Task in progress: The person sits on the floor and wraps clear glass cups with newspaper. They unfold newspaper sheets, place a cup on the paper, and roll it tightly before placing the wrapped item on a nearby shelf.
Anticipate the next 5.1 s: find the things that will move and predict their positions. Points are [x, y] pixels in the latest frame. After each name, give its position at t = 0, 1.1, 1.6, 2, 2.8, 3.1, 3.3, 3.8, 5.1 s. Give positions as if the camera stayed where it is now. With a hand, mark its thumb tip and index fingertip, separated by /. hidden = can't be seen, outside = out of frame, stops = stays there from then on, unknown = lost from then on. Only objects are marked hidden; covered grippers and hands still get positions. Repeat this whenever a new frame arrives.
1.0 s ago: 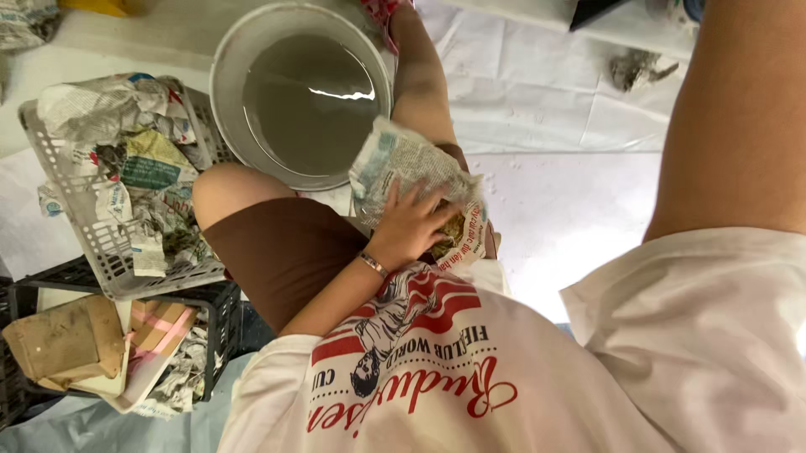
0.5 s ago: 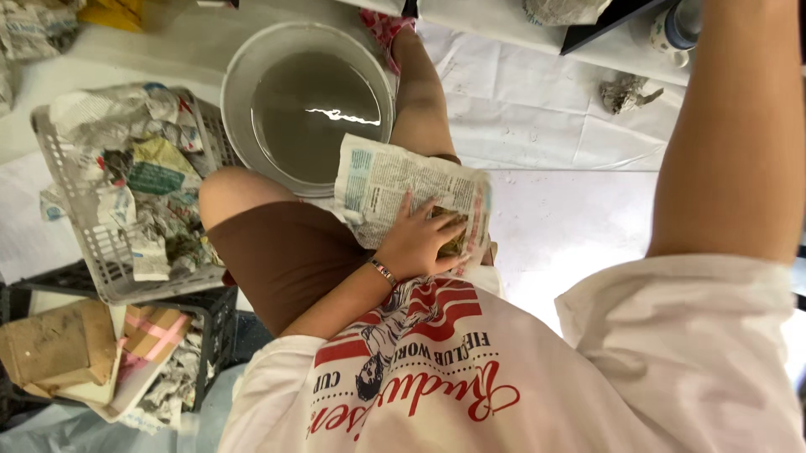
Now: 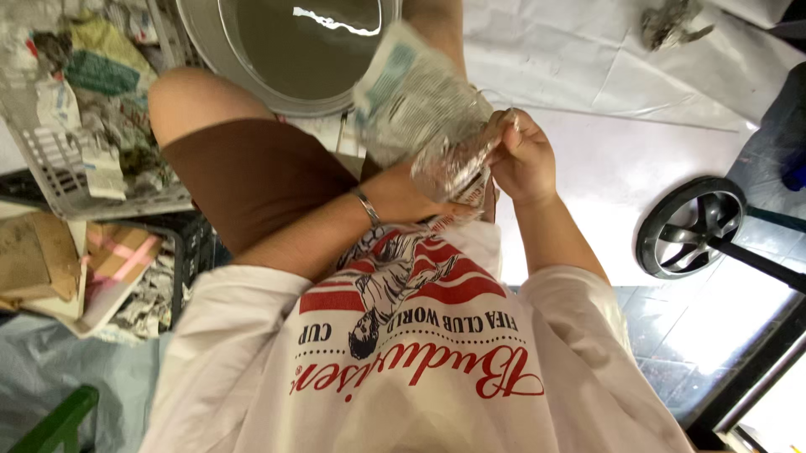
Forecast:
newspaper sheet: [418, 111] [433, 111] [440, 112] [434, 123] [435, 130] [433, 131] [434, 127] [439, 144] [443, 128]
clear glass cup: [458, 161] [445, 172] [450, 172] [449, 178] hidden hidden hidden hidden hidden
left hand: [473, 218]/[478, 146] [420, 235]/[445, 183] [423, 198]/[445, 169] [433, 214]/[434, 158] [432, 198]/[429, 158] [429, 173]/[431, 151] [426, 160]/[427, 155] [432, 213]/[428, 178] [424, 170]/[431, 106]
right hand: [511, 134]/[500, 140] [472, 209]/[464, 190] [464, 196]/[467, 190] [471, 190]/[472, 185] [492, 178]/[496, 175] [491, 166]/[510, 161] [447, 203]/[447, 157] [456, 212]/[446, 162] [446, 159]/[449, 111]

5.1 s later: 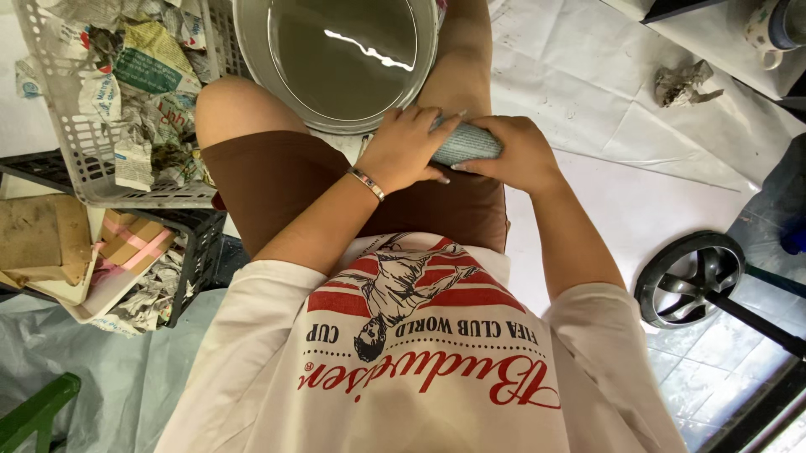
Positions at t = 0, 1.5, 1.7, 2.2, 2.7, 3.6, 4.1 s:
newspaper sheet: [461, 142] [451, 260] [437, 265] [394, 215] [395, 208] [389, 194] [391, 195]
left hand: [437, 181]/[452, 119] [410, 308]/[447, 254] [413, 313]/[439, 265] [407, 245]/[383, 174] [413, 228]/[387, 176] [419, 224]/[373, 170] [410, 220]/[374, 174]
right hand: [462, 172]/[469, 126] [479, 307]/[436, 273] [476, 300]/[451, 279] [429, 269]/[449, 216] [397, 241]/[419, 216] [399, 228]/[423, 208] [398, 225]/[418, 205]

